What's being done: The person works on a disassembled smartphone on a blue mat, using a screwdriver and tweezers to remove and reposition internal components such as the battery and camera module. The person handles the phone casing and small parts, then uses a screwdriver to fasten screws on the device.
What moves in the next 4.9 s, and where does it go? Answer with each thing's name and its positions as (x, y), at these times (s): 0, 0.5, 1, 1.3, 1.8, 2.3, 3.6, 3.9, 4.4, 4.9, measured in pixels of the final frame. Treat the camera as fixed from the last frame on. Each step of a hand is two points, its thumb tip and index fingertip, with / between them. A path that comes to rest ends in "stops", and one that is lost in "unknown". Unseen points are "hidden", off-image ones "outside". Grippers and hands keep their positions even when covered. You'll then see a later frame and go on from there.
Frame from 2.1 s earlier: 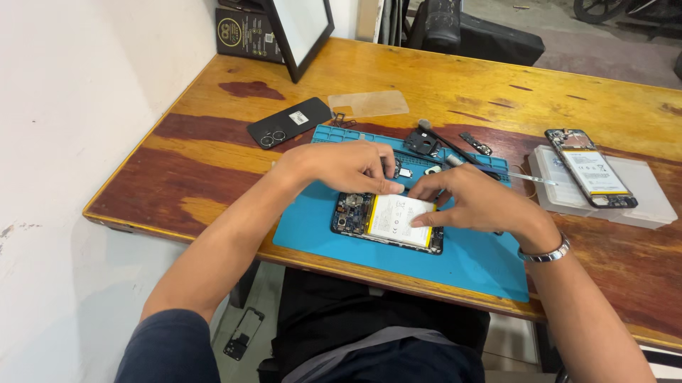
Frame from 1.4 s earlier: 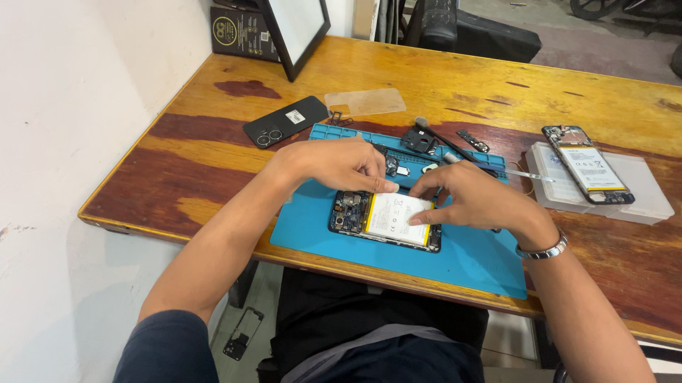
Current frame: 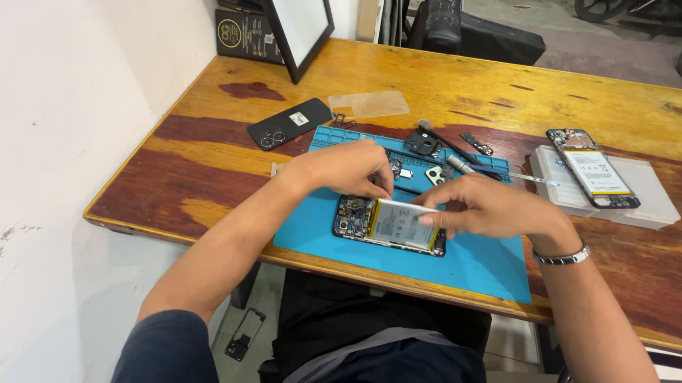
thin black cleaning brush: (452, 147) (452, 147) (452, 147) (452, 147) (455, 149) (463, 138) (413, 201) (413, 204) (410, 204) (399, 213)
left hand: (383, 202)/(387, 197) (391, 191)/(386, 191) (381, 215)/(386, 204) (382, 224)/(387, 203) (402, 236)/(429, 201) (368, 212)/(389, 201) (372, 198)/(379, 194) stops
right hand: (424, 225)/(418, 227) (422, 219)/(419, 209) (414, 226)/(417, 205) (418, 226)/(413, 198) (469, 156)/(473, 148) (492, 130)/(498, 133) (421, 204)/(459, 205) (422, 207)/(458, 206) (415, 206)/(451, 205) (409, 215)/(445, 211)

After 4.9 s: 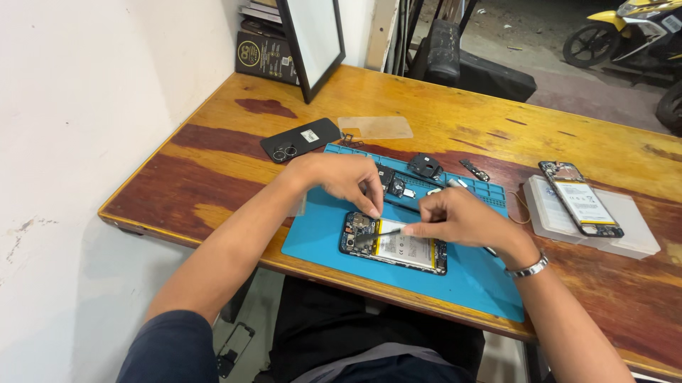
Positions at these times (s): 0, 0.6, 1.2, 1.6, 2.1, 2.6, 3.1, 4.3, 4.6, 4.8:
thin black cleaning brush: (400, 231) (389, 248) (389, 248) (388, 247) (376, 249) (368, 251) (376, 253) (454, 242) stops
left hand: (372, 218)/(378, 214) (369, 216)/(384, 213) (372, 219)/(386, 209) (372, 219)/(386, 209) (368, 215)/(385, 207) (360, 215)/(371, 208) (373, 211)/(370, 206) (392, 275)/(420, 232) stops
right hand: (408, 234)/(443, 232) (392, 265)/(379, 219) (390, 263)/(382, 228) (388, 261)/(380, 228) (374, 266)/(378, 223) (367, 271)/(368, 223) (372, 276)/(369, 226) (452, 242)/(489, 242) (454, 240)/(492, 238) (458, 237)/(490, 237)

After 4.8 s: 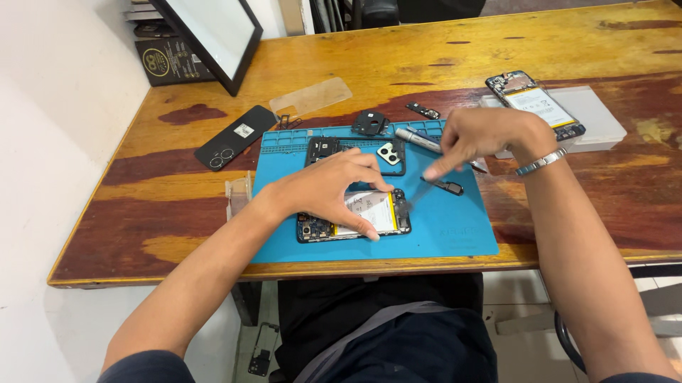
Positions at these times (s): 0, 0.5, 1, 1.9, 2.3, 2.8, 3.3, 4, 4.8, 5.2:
white phone battery with yellow edges: (367, 212) (367, 212) (367, 212) (367, 212) (367, 212) (355, 215) (353, 214) stops
open phone chassis with circuit board: (354, 216) (354, 216) (354, 216) (354, 216) (354, 216) (340, 218) stops
thin black cleaning brush: (428, 185) (430, 146) (431, 161) (417, 163) (412, 153) (410, 161) (418, 165) (433, 172) (433, 172) hidden
small black and silver speaker module: (447, 185) (447, 185) (447, 185) (449, 187) (449, 188) (444, 198) (445, 202) (410, 183) (375, 153) (376, 156)
left hand: (370, 244)/(386, 194) (375, 244)/(393, 197) (387, 246)/(389, 199) (389, 248)/(409, 154) (388, 241)/(408, 151) (372, 243)/(378, 190) (373, 237)/(376, 189) (384, 219)/(379, 180) (376, 176)/(381, 152) (378, 173)/(377, 158)
right hand: (431, 182)/(464, 171) (437, 142)/(468, 139) (432, 163)/(449, 151) (444, 189)/(446, 183) (434, 196)/(426, 172) (425, 200)/(428, 182) (435, 194)/(429, 179) (406, 177)/(394, 168) (380, 133)/(385, 127) (370, 151)/(387, 144)

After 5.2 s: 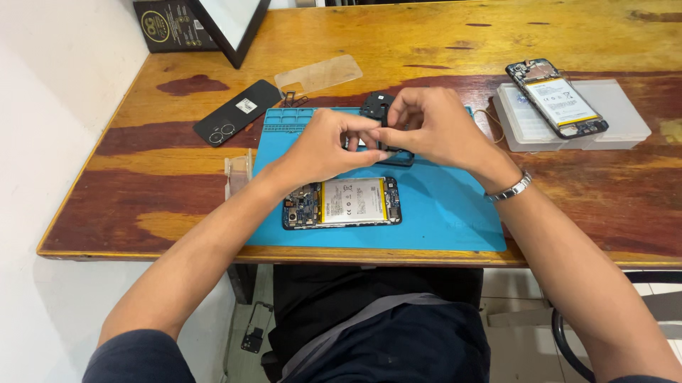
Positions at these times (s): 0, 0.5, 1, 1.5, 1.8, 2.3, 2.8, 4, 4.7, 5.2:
small black and silver speaker module: (383, 141) (385, 143) (388, 149) (391, 164) (390, 175) (393, 198) (396, 192) (399, 200) (400, 202) (400, 205)
left hand: (384, 160)/(384, 143) (385, 169)/(392, 105) (389, 171)/(390, 112) (385, 190)/(393, 136) (386, 197)/(385, 149) (387, 202)/(373, 169) (388, 180)/(373, 168) (388, 159)/(357, 172) (388, 200)/(374, 186) (390, 212)/(377, 187)
right hand: (378, 135)/(395, 129) (387, 132)/(382, 136) (385, 132)/(387, 136) (392, 150)/(392, 152) (394, 164)/(392, 159) (400, 186)/(385, 172) (404, 178)/(391, 164) (404, 189)/(397, 175) (408, 194)/(397, 181) (403, 199)/(398, 187)

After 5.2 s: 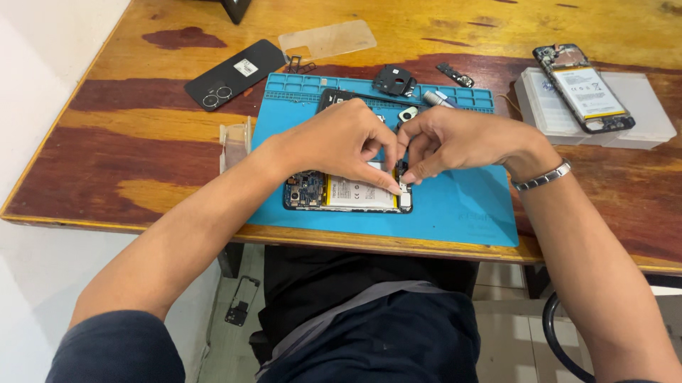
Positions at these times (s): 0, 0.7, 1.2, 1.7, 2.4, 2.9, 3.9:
white phone battery with yellow edges: (360, 190) (360, 190) (360, 190) (382, 182) (388, 179) stops
left hand: (395, 197)/(382, 170) (400, 222)/(404, 161) (398, 218)/(391, 169) (394, 216)/(387, 162) (392, 216)/(383, 163) (392, 216)/(387, 170) (393, 198)/(380, 163)
right hand: (408, 184)/(402, 171) (420, 145)/(412, 136) (412, 144)/(410, 136) (408, 147)/(407, 136) (402, 151)/(402, 139) stops

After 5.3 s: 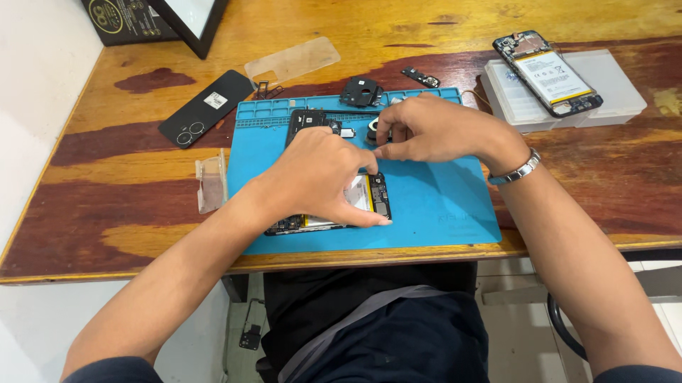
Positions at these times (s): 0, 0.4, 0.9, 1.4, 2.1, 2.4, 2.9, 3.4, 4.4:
left hand: (379, 226)/(364, 175) (378, 224)/(364, 173) (380, 221)/(369, 170) (378, 225)/(368, 174) (379, 226)/(369, 173) (379, 231)/(366, 175) (379, 208)/(368, 190) (381, 223)/(376, 191) (379, 226)/(374, 203)

